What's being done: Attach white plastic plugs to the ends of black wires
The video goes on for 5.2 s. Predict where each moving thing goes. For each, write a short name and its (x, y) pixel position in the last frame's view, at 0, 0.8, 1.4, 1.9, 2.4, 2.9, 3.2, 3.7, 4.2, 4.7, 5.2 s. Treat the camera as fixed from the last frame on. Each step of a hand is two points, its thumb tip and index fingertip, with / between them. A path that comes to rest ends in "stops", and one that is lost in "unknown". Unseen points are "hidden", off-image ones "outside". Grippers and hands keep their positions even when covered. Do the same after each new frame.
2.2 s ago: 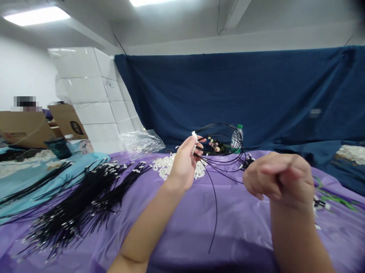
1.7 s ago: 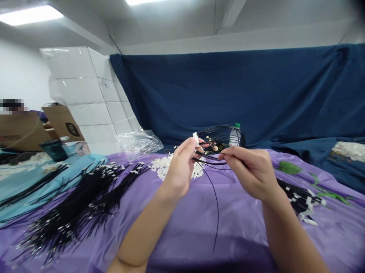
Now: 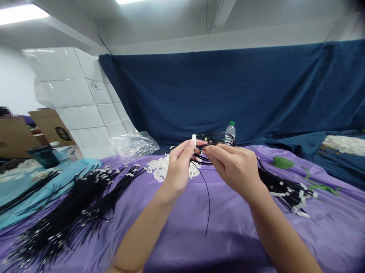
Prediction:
looped black wire bundle with white plugs: (208, 148) (207, 148) (187, 138) (183, 137) (197, 143) (198, 145) (200, 144) (203, 145) (208, 151) (204, 150) (203, 150)
left hand: (193, 141)/(205, 143) (194, 140)/(206, 144) (165, 129)/(173, 130) (165, 129)/(172, 130) (180, 134)/(190, 135) (177, 136)/(189, 136) (178, 137)/(190, 136) (182, 137)/(195, 137) (193, 137)/(203, 143) (195, 138)/(202, 143) (198, 139)/(205, 145)
right hand: (209, 150)/(209, 156) (207, 151)/(210, 159) (198, 168)/(181, 166) (223, 143)/(218, 137) (208, 149)/(204, 147) (207, 151)/(206, 156) (207, 151)/(205, 155) (210, 148)/(208, 153) (213, 149)/(212, 155) (205, 148)/(200, 147) (205, 148)/(199, 150)

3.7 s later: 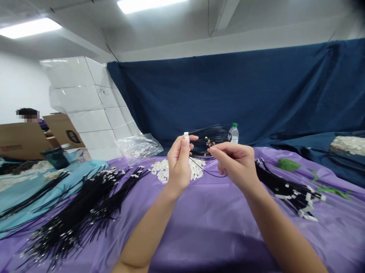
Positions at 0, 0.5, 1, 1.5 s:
left hand: (186, 138)/(198, 139) (196, 139)/(206, 144) (197, 139)/(205, 144) (200, 140)/(207, 146)
right hand: (212, 149)/(210, 154) (216, 150)/(215, 156) (208, 149)/(203, 148) (208, 149)/(202, 151)

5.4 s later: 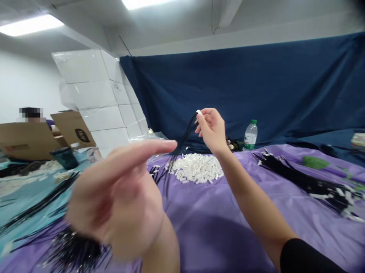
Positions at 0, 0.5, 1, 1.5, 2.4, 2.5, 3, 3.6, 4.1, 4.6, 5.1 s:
black wire bundle with a white connector: (181, 144) (230, 161) (214, 163) (214, 170) (228, 181) (228, 183) (226, 184) (219, 184) (216, 185) (216, 187) (216, 184)
small white plastic plug: hidden hidden hidden hidden (235, 143) (233, 142) (226, 136) (219, 136) (209, 133) (201, 132) (206, 133)
left hand: (156, 152)/(173, 136) (224, 141)/(227, 133) (209, 143)/(208, 146) (210, 142)/(209, 141) (217, 151)/(229, 146) (218, 153)/(231, 145) (229, 138)/(229, 148) (221, 135)/(222, 144) (210, 135)/(211, 141) (204, 130)/(202, 138) (208, 134)/(204, 141)
right hand: (198, 114)/(199, 116) (219, 142)/(216, 137) (213, 156)/(213, 157) (211, 165)/(214, 167) (233, 145)/(231, 141) (235, 144)/(233, 141) (228, 141)/(230, 140) (217, 156)/(217, 157) (216, 155)/(218, 158) (228, 161)/(219, 156) (303, 111)/(281, 113)

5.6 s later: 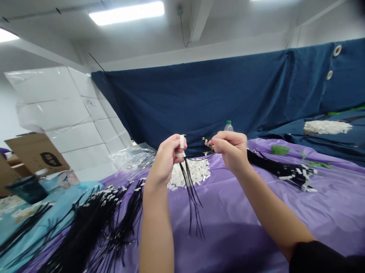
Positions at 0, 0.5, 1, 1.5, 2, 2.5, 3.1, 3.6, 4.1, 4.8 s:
small white plastic plug: (182, 141) (181, 141) (182, 140) (187, 145) (190, 148) (188, 143) (178, 136) (180, 137) (182, 137) (174, 136)
left hand: (183, 143)/(182, 148) (183, 144)/(182, 149) (184, 140)/(182, 149) (189, 145)/(186, 154) (192, 147)/(190, 156) (189, 142)/(188, 151) (181, 136)/(182, 143) (183, 137)/(184, 144) (185, 136)/(185, 144) (177, 135)/(180, 140)
right hand: (212, 141)/(211, 145) (212, 141)/(211, 146) (211, 144)/(211, 151) (209, 143)/(206, 148) (207, 146)/(202, 152) (210, 143)/(205, 142) (190, 163)/(192, 164) (191, 161)/(193, 162) (195, 159)/(194, 162) (196, 160)/(193, 158)

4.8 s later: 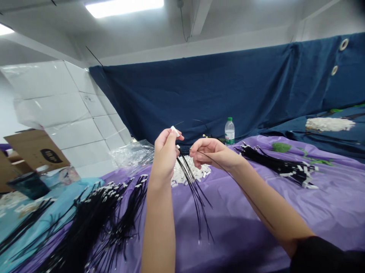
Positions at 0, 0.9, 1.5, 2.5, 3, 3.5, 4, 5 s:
black wire bundle with a white connector: (191, 180) (190, 173) (193, 175) (195, 177) (196, 178) (198, 176) (199, 177) (202, 171)
small white plastic plug: (175, 132) (189, 136) (189, 135) (192, 134) (193, 134) (197, 137) (202, 141) (184, 133)
left hand: (177, 131)/(181, 135) (191, 134)/(195, 136) (193, 135)/(194, 140) (197, 132)/(194, 134) (197, 133)/(194, 133) (201, 136)/(199, 136) (208, 140)/(206, 142) (189, 131)/(187, 134)
right hand: (197, 157)/(194, 154) (214, 130)/(213, 134) (214, 133)/(213, 138) (218, 132)/(219, 141) (216, 132)/(217, 141) (211, 135)/(209, 133) (211, 137)/(207, 140) (194, 155)/(192, 157)

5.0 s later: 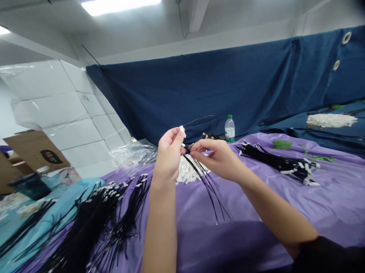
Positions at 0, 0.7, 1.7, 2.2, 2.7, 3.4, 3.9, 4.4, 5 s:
small white plastic plug: (182, 131) (181, 132) (190, 135) (194, 137) (199, 139) (191, 135) (183, 133) stops
left hand: (187, 129)/(186, 132) (185, 128)/(185, 133) (195, 134)/(194, 139) (197, 135)/(197, 139) (203, 137)/(202, 141) (196, 132)/(194, 136) (186, 131)/(184, 134) stops
right hand: (193, 154)/(190, 156) (198, 145)/(195, 145) (215, 131)/(214, 135) (212, 135)/(212, 139) (213, 136)/(211, 138) (211, 137)/(209, 135) (191, 157)/(192, 161) (191, 156)/(193, 160) (192, 153)/(195, 159)

